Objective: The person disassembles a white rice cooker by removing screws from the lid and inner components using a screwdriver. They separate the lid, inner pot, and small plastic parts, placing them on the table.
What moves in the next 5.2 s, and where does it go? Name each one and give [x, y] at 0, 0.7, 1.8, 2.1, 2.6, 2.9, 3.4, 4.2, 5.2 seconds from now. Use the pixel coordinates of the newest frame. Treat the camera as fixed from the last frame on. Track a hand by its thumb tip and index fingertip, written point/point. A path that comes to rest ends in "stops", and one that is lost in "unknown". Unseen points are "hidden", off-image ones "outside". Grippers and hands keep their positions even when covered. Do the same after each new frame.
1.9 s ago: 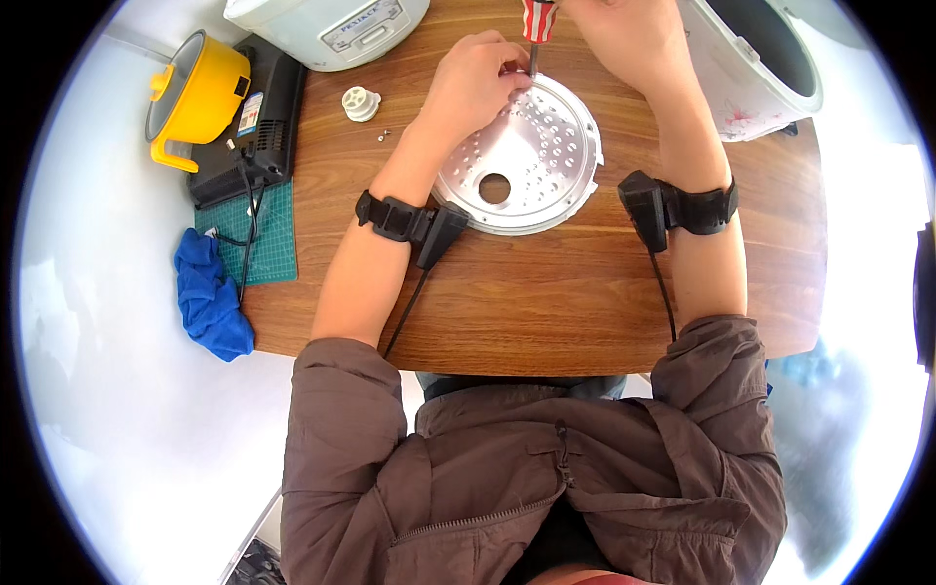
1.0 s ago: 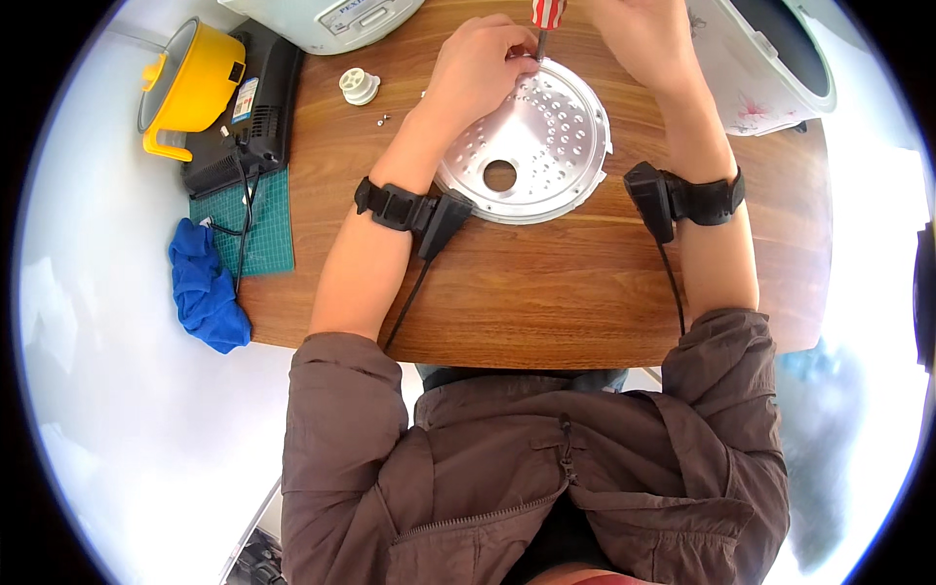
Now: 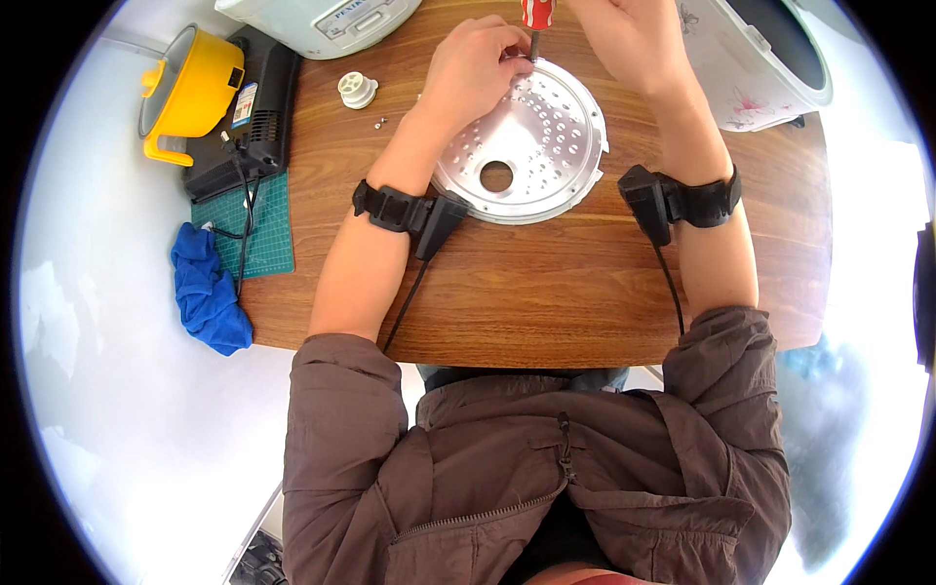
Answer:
red and white screwdriver: [537, 18] [535, 18] [534, 17] [541, 17] [532, 20] [531, 17] [534, 15] [575, 7] [479, 11]
left hand: [526, 65]/[523, 51] [524, 64]/[522, 53] [524, 66]/[522, 55] [528, 66]/[523, 53] [529, 62]/[519, 50] [532, 64]/[516, 54] [529, 58]/[520, 53] [427, 51]/[418, 40] [456, 83]/[454, 68]

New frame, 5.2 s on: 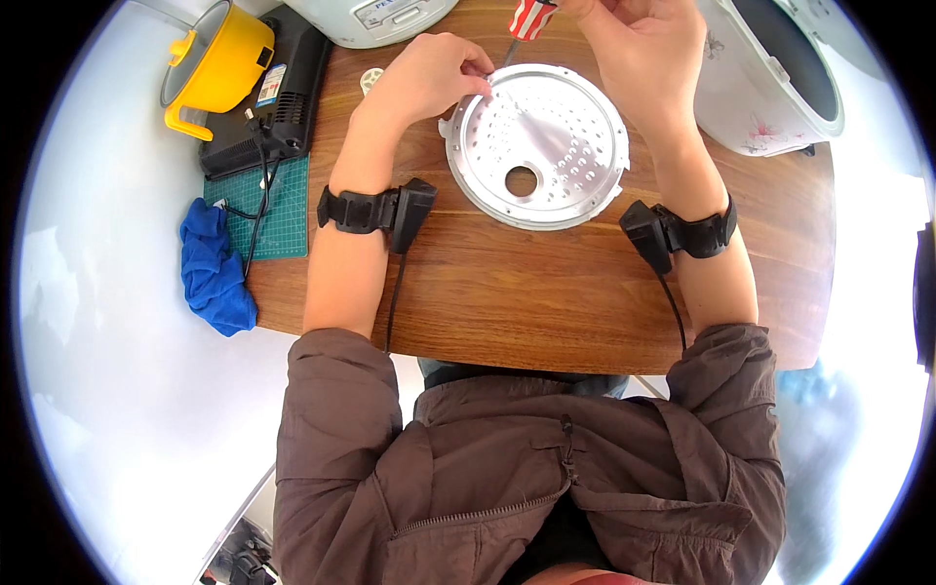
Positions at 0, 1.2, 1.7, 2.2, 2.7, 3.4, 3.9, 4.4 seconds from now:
red and white screwdriver: [529, 20] [531, 43] [537, 43] [538, 47] [535, 48] [538, 46] [538, 51] [540, 43]
perforated metal lid plate: [535, 145] [560, 169] stops
white plastic lid ring: [535, 148] [560, 171] stops
left hand: [488, 86]/[486, 71] [519, 95]/[518, 86] [519, 103]/[515, 90] stops
right hand: outside outside outside [528, 1]/outside [512, 23]/outside [537, 11]/outside outside [543, 27]/outside

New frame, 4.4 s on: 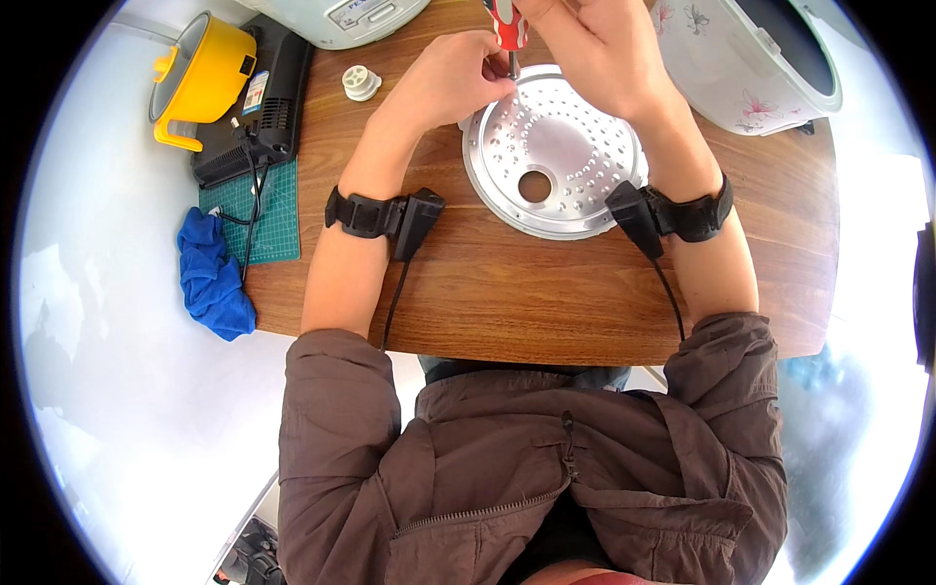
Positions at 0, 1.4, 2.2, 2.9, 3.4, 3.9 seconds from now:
red and white screwdriver: [509, 28] [526, 24] [528, 17] [487, 58] [482, 73] [492, 68]
left hand: [503, 88]/[497, 73] [515, 77]/[489, 71] [406, 85]/[406, 80] [452, 124]/[457, 98] [480, 101]/[478, 97] [493, 81]/[490, 78]
right hand: [511, 11]/outside outside outside [475, 19]/outside [470, 46]/outside [483, 27]/outside

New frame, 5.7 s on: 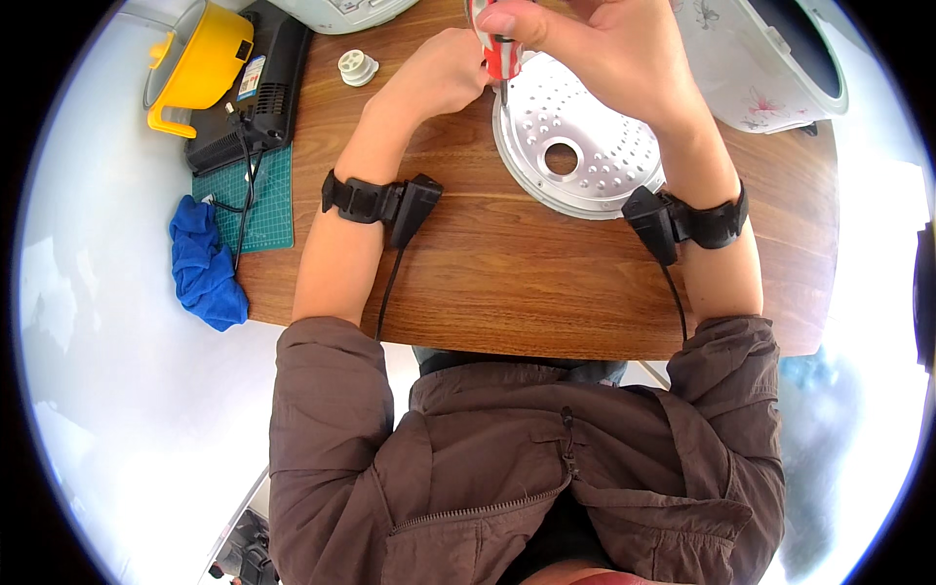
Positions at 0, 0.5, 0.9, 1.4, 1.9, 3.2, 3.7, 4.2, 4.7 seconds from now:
left hand: [495, 67]/[502, 64] [500, 67]/[508, 61] [501, 67]/[501, 64] [493, 91]/[492, 74] [507, 112]/[501, 102] [498, 105]/[503, 97] stops
right hand: [493, 15]/outside [490, 17]/outside [499, 7]/outside [482, 7]/outside [485, 20]/outside [493, 14]/outside [503, 8]/outside outside outside

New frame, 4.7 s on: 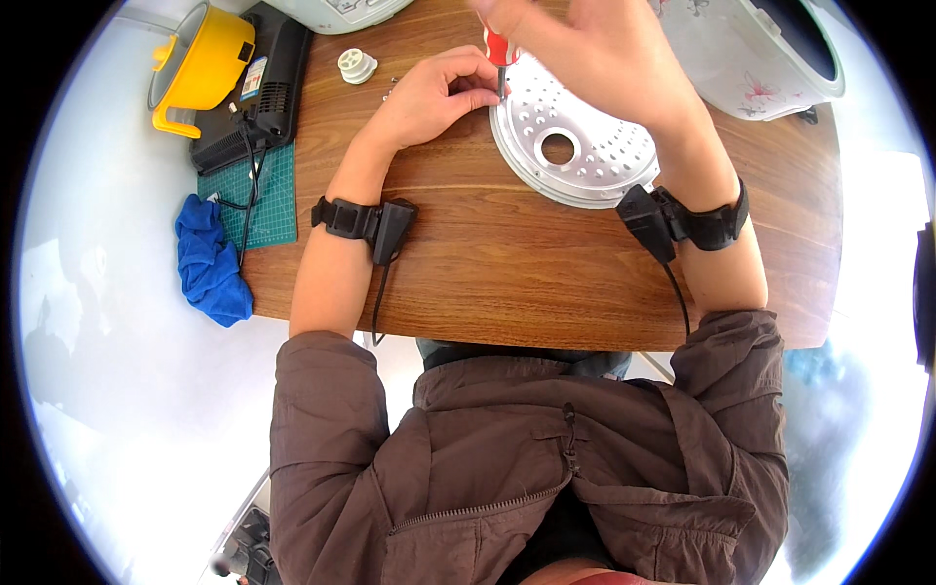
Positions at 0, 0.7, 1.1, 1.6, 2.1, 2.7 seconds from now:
red and white screwdriver: [500, 41] [503, 42] [545, 3] outside outside outside
left hand: [498, 99]/[496, 91] [502, 98]/[497, 89] [498, 90]/[497, 84] [391, 71]/[391, 62] [396, 68]/[415, 45] [407, 99]/[427, 74]
right hand: outside [517, 29]/outside unknown

